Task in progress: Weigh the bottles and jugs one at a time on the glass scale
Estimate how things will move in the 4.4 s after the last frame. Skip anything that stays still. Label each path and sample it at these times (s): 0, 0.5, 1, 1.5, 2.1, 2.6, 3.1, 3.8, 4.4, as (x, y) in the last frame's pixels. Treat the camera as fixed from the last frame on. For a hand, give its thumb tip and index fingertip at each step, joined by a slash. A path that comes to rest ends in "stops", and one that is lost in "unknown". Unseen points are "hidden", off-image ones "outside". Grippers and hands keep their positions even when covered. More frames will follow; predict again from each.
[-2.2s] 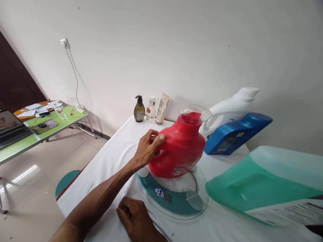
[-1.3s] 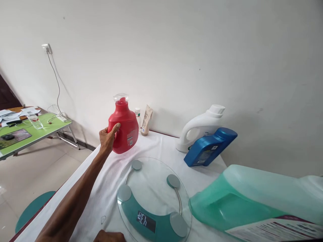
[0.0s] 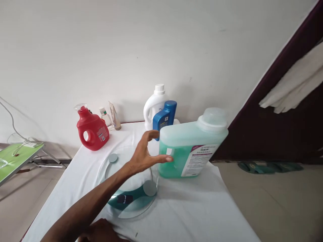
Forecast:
clear jug of green liquid: (189, 148) (193, 148) (141, 140) (111, 150) (111, 147) stops
left hand: (173, 156)/(161, 134) (200, 148)/(186, 141) (139, 141)/(129, 139) (103, 151)/(95, 157) (86, 149)/(89, 161) (93, 154)/(89, 165) (97, 153)/(91, 166) (98, 157)/(93, 165) (99, 157)/(94, 165)

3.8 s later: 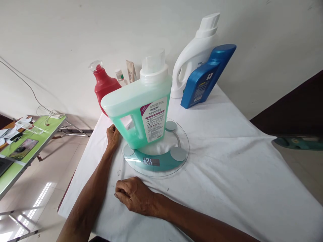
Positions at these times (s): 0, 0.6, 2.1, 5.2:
left hand: (120, 125)/(117, 132) (120, 125)/(117, 133) (121, 125)/(117, 132) (188, 54)/(172, 60)

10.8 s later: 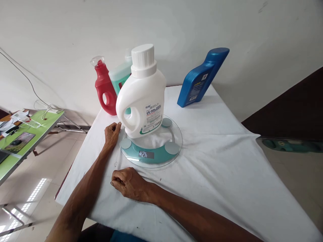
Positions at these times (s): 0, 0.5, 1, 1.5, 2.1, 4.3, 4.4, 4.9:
white detergent jug: (142, 99) (142, 99) (142, 99) (141, 100) (117, 93) (95, 109) stops
blue oil bottle: (200, 79) (200, 79) (200, 79) (200, 79) (200, 79) (184, 73) (174, 85) (147, 114)
left hand: (120, 124)/(117, 133) (120, 124)/(117, 133) (100, 111)/(101, 126) (123, 109)/(121, 108) (107, 94)/(105, 105) (196, 71)/(174, 71) (186, 83)/(165, 81) (153, 116)/(139, 113)

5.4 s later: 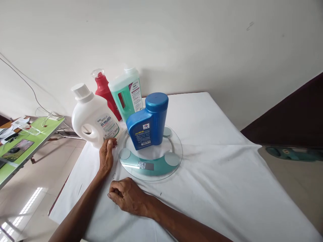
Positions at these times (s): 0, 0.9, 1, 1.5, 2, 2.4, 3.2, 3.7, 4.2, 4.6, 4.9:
blue oil bottle: (148, 124) (148, 124) (148, 124) (148, 124) (148, 124) (148, 124) (149, 124) (143, 125) (89, 150) (95, 146) (92, 145)
left hand: (111, 139)/(117, 141) (117, 140)/(119, 140) (116, 140)/(119, 140) (119, 140)/(120, 141) (120, 141)/(120, 141) (120, 142)/(120, 141) (148, 125)/(136, 122) (143, 122)/(129, 125) (84, 149)/(73, 152) (91, 145)/(82, 146) (90, 145)/(65, 137)

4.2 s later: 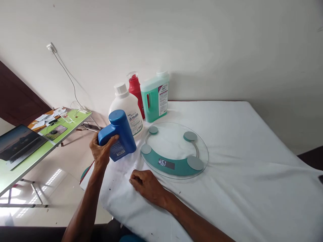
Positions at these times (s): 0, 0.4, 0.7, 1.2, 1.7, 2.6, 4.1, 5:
clear jug of green liquid: (155, 97) (155, 97) (155, 97) (157, 98) (165, 97) (174, 119) (174, 116) (174, 116)
blue oil bottle: (119, 138) (122, 136) (125, 131) stops
left hand: (117, 135)/(107, 136) (121, 134)/(112, 133) (128, 130)/(112, 119) (160, 95)/(148, 95) (165, 84)/(159, 97) (171, 119)/(156, 125) (140, 135)/(139, 143) (149, 137)/(144, 147)

